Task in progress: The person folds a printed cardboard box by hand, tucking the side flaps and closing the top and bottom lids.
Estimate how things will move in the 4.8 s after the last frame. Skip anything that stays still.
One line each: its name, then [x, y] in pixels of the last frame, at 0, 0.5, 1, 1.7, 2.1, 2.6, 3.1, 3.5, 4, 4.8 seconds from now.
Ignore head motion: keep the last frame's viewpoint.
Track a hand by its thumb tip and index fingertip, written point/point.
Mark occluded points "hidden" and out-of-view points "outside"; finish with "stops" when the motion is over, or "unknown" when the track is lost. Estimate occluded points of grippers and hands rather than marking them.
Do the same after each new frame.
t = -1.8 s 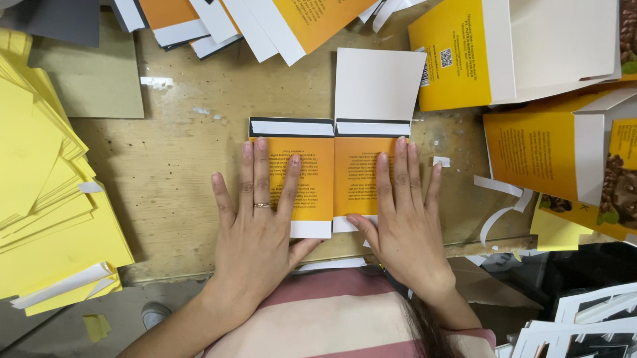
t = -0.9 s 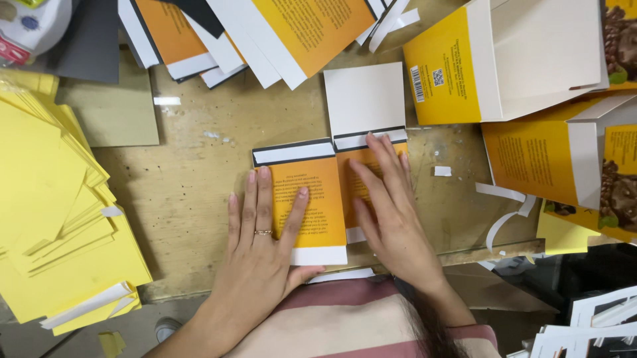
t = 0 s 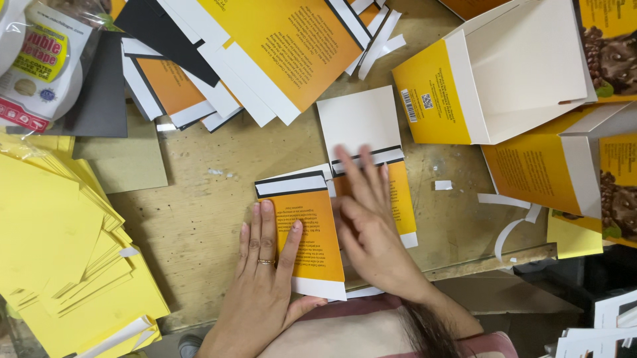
yellow Luwak coffee box with black lid: [336, 204] [337, 205] [336, 205] [337, 203] [339, 198] [339, 202] [334, 201] [333, 198] [339, 205] [317, 246]
left hand: [332, 302]/[299, 223] [332, 301]/[298, 223] [331, 298]/[296, 223] [332, 298]/[294, 221] [335, 291]/[297, 218] [335, 290]/[298, 220] [337, 276]/[320, 219] [337, 270]/[316, 214] [299, 286]/[253, 218] [255, 299]/[247, 279]
right hand: [337, 221]/[327, 221] [327, 216]/[331, 187] [336, 182]/[336, 185] [334, 204]/[344, 205] [352, 247]/[362, 241] [406, 234]/[389, 207] [379, 221]/[330, 184] [382, 253]/[340, 217] [414, 220]/[426, 178] [395, 211]/[386, 228]

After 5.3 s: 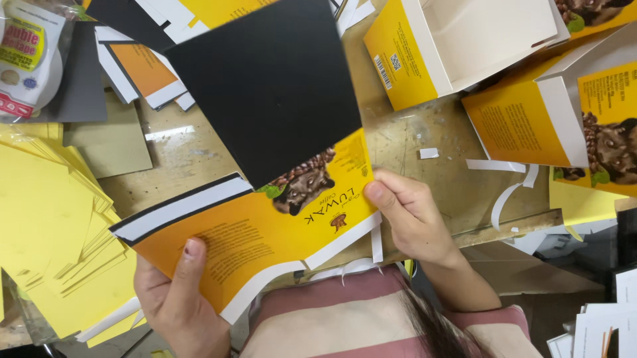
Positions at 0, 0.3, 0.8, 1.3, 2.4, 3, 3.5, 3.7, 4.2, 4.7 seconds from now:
yellow Luwak coffee box with black lid: [274, 189] [273, 186] [275, 164] [348, 196] [336, 223] [339, 196] [336, 196] [341, 189] [331, 171] [323, 168]
left hand: [195, 243]/[189, 226] [202, 249]/[188, 222] [286, 251]/[260, 270] [332, 296]/[310, 289] [300, 275]/[315, 268] [272, 276]/[308, 251] [263, 274]/[279, 284] [306, 265]/[285, 264] [349, 229]/[357, 232] [338, 219]/[358, 220]
right hand: [368, 188]/[345, 191] [363, 184]/[350, 200] [405, 205]/[415, 200] [414, 230]/[406, 247] [410, 196]/[404, 184] [359, 252]/[364, 249] [356, 244]/[348, 246] [346, 245]/[341, 244] [349, 236]/[345, 228] [344, 229]/[356, 219]

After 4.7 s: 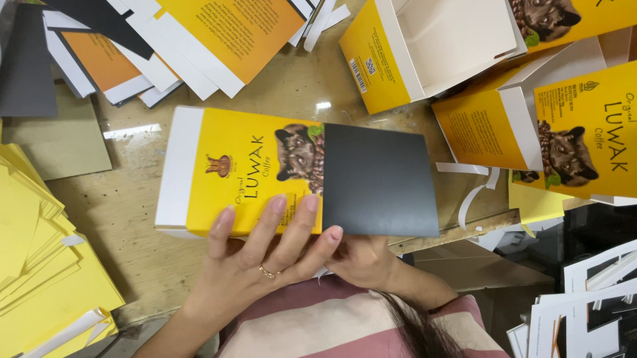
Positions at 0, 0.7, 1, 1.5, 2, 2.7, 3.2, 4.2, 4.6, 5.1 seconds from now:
yellow Luwak coffee box with black lid: [299, 174] [293, 173] [300, 172] [197, 205] [320, 237] [307, 230] [305, 237] [321, 202] [298, 221] [309, 226]
white tape backing strip: [328, 163] [328, 163] [328, 163] [328, 163] [328, 163] [325, 220] [329, 249] [429, 253] hidden hidden
left hand: [313, 226]/[334, 228] [317, 224]/[328, 220] [319, 230]/[335, 221] [216, 280]/[85, 213] [282, 287]/[301, 176] [275, 252]/[295, 164] [270, 267]/[294, 173] [256, 302]/[243, 172] [263, 292]/[211, 248] [262, 288]/[248, 240]
right hand: [319, 235]/[331, 225] [320, 229]/[342, 239] [323, 233]/[338, 234] [409, 257]/[406, 253] [404, 290]/[385, 284] [393, 225]/[383, 256] [384, 306]/[379, 282] [446, 245]/[439, 244] [464, 291]/[465, 275] [370, 257]/[380, 209]

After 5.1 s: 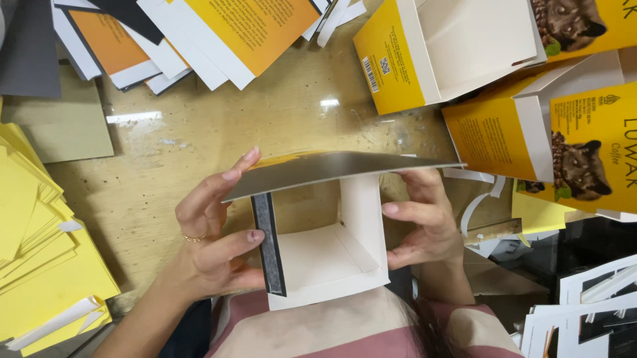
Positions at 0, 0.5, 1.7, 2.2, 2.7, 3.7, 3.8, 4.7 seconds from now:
yellow Luwak coffee box with black lid: [318, 224] [322, 218] [318, 218] [316, 218] [319, 214] [312, 218] [317, 219] [304, 168]
white tape backing strip: hidden hidden hidden [308, 275] [308, 275] [308, 275] [308, 275] [338, 230]
left hand: [270, 284]/[258, 235] [286, 282]/[272, 236] [303, 300]/[265, 232] [286, 284]/[265, 232] [284, 273]/[265, 229] [287, 278]/[241, 188] [294, 297]/[243, 170] [347, 226]/[330, 197]
right hand: [376, 258]/[391, 211] [377, 263]/[381, 210] [370, 273]/[380, 211] [363, 267]/[377, 209] [361, 261]/[377, 211] [367, 256]/[379, 222] [373, 250]/[382, 218] [343, 259]/[339, 255]

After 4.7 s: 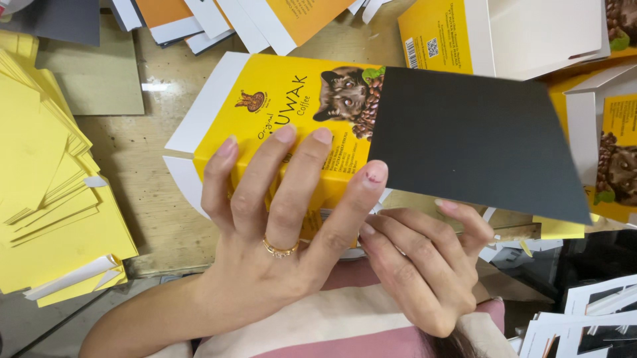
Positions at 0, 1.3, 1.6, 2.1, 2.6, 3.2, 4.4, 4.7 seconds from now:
yellow Luwak coffee box with black lid: [343, 139] [390, 126] [289, 108] [336, 147] [359, 147] [336, 158] stops
white tape backing strip: [378, 204] [389, 223] [486, 226] hidden hidden hidden hidden hidden
left hand: [383, 204]/[373, 169] [329, 181]/[340, 170] [320, 197]/[191, 72] [322, 246]/[263, 76] [326, 231]/[300, 98] [310, 233]/[301, 124] [318, 231]/[321, 167] [323, 230]/[318, 166]
right hand: [374, 238]/[366, 235] [405, 221]/[403, 209] [505, 269]/[503, 264] [408, 251]/[478, 74] [374, 216]/[404, 90] [405, 232]/[379, 135] [379, 214]/[352, 169] [371, 214]/[354, 204]

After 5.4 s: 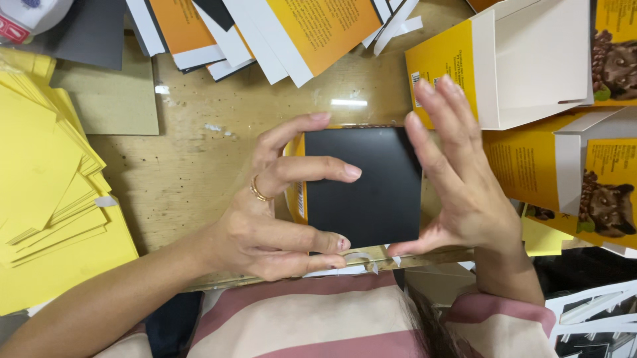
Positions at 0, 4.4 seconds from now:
flat yellow printed box blank: [309, 30] outside
left hand: [347, 264]/[344, 250] [343, 5]/[322, 37]
right hand: [391, 261]/[409, 122] [552, 281]/outside

